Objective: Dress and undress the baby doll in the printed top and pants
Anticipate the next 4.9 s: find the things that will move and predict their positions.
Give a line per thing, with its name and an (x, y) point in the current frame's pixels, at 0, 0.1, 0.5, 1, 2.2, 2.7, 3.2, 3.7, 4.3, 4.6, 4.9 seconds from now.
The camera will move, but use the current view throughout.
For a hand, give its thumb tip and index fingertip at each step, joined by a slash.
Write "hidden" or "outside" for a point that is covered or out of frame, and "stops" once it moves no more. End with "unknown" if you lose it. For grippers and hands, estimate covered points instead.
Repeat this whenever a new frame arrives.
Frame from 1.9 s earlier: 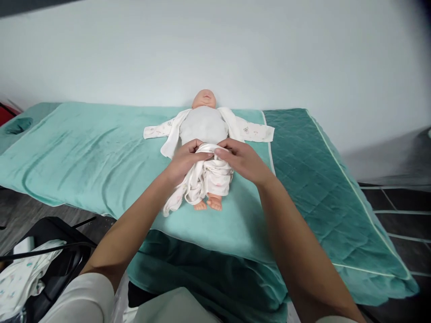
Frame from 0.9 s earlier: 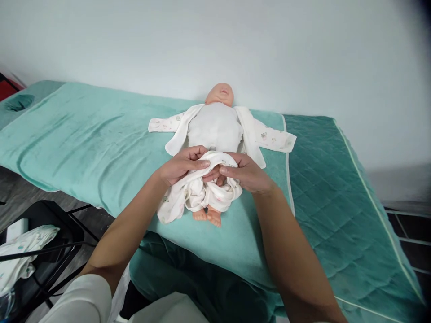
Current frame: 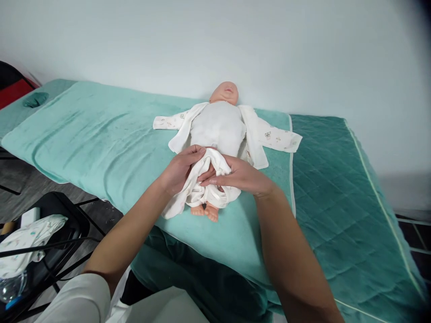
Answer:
white printed baby pants: (205, 184) (205, 185) (205, 185) (212, 186) (208, 181) (205, 200) (206, 212) (194, 207) (189, 197) (190, 190) (196, 182)
left hand: (210, 152)/(208, 157) (210, 150)/(210, 153) (210, 151)/(205, 157) (214, 168)/(212, 166) (210, 163)/(213, 162) (208, 198)/(204, 197) (197, 222)/(194, 221) (180, 209)/(181, 205) (176, 189)/(176, 187) (176, 177)/(178, 174) (179, 165)/(183, 159)
right hand: (208, 182)/(199, 162) (205, 184)/(199, 166) (201, 177)/(198, 158) (214, 160)/(216, 157) (208, 168)/(204, 158) (206, 181)/(204, 179) (203, 189)/(199, 189) (201, 190)/(198, 191) (196, 195)/(197, 192) (200, 189)/(199, 186) (204, 176)/(203, 174)

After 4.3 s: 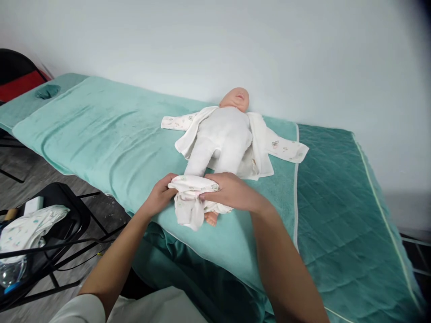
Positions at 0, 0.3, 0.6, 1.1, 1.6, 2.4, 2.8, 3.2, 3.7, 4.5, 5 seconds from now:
white printed baby pants: (193, 197) (195, 190) (201, 183) (206, 182) (207, 180) (207, 180) (207, 180) (207, 180) (205, 185) (210, 174) (209, 174)
white printed baby top: (259, 136) (259, 136) (259, 136) (259, 136) (261, 133) (256, 139) (262, 142) (260, 122) stops
left hand: (181, 188)/(180, 186) (181, 177)/(183, 173) (185, 164)/(189, 160) (186, 161)/(191, 158) (177, 145)/(177, 145) (177, 121)/(175, 126) (173, 128)/(171, 126) (199, 142)/(196, 142) (193, 167)/(191, 166) (198, 134)/(192, 142) (199, 140)/(194, 146)
right hand: (201, 195)/(202, 193) (205, 190)/(204, 187) (209, 177)/(209, 176) (214, 167)/(213, 168) (236, 152)/(238, 156) (261, 140)/(265, 145) (279, 155)/(284, 156) (223, 158)/(227, 164) (217, 173)/(228, 176) (238, 150)/(238, 158) (237, 149)/(241, 159)

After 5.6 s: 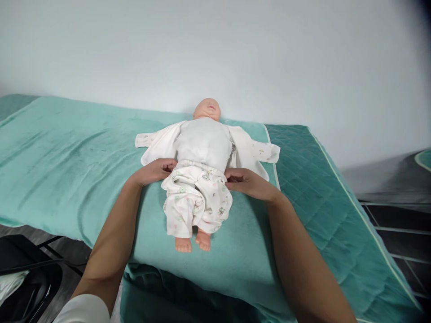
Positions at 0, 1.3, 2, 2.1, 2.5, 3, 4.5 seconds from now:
white printed baby pants: (197, 196) (200, 195) (201, 192) (202, 193) (200, 196) (200, 190) (204, 181)
left hand: (179, 178)/(179, 175) (178, 171)/(175, 169) (181, 165)/(177, 161) (179, 166)/(177, 161) (183, 168)/(182, 163) (185, 152)/(179, 153) (183, 143)/(180, 146)
right hand: (222, 188)/(225, 187) (219, 172)/(228, 160) (224, 168)/(228, 157) (224, 169)/(230, 158) (221, 172)/(224, 167) (219, 160)/(225, 165) (220, 147)/(223, 147)

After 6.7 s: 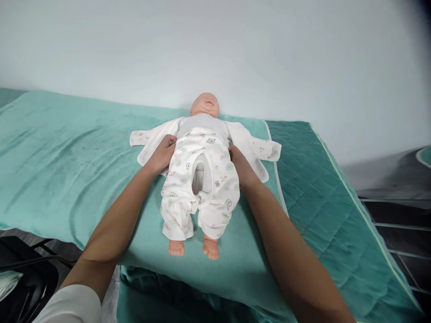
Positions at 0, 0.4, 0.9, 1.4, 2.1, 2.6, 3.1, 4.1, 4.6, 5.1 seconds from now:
white printed baby pants: (201, 181) (202, 179) (201, 179) (201, 179) (201, 180) (200, 182) (199, 183) (203, 172) stops
left hand: (183, 144)/(177, 145) (183, 147)/(179, 143) (184, 149)/(179, 144) (183, 145)/(185, 144) (181, 136)/(186, 135) (186, 127)/(182, 132) (188, 130)/(181, 135) (187, 115)/(184, 118) (187, 121)/(195, 122) (181, 135)/(187, 124)

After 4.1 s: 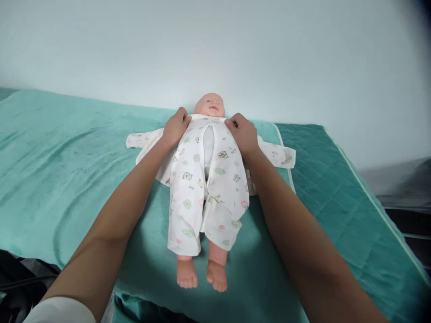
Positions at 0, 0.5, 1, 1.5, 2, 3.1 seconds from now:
left hand: (190, 117)/(186, 120) (190, 123)/(199, 124) (183, 139)/(190, 127) (179, 152)/(185, 141) unknown
right hand: (227, 122)/(231, 128) (224, 127)/(216, 124) (227, 144)/(222, 132) (227, 156)/(229, 154) (226, 158)/(227, 156) (226, 154)/(226, 153)

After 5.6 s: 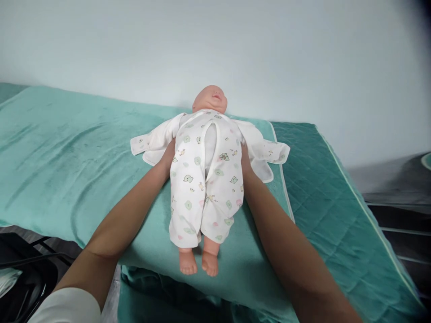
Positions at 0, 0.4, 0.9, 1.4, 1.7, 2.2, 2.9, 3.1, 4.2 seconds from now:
white printed baby pants: (207, 175) (207, 170) (205, 172) (205, 175) (204, 174) (203, 177) (201, 188) (198, 200) (205, 183)
left hand: (187, 140)/(188, 140) (187, 134)/(187, 141) (187, 118)/(188, 120) (189, 117)/(185, 122) (187, 120)/(190, 120) (171, 173)/(175, 162) (174, 239)/(176, 239) (162, 251)/(163, 255) (210, 228)/(211, 220)
right hand: (227, 143)/(226, 147) (226, 140)/(222, 140) (233, 124)/(231, 124) (222, 122)/(226, 129) (224, 122)/(224, 124) (212, 214)/(211, 196) (189, 235)/(186, 236) (189, 259)/(187, 262) (230, 242)/(231, 248)

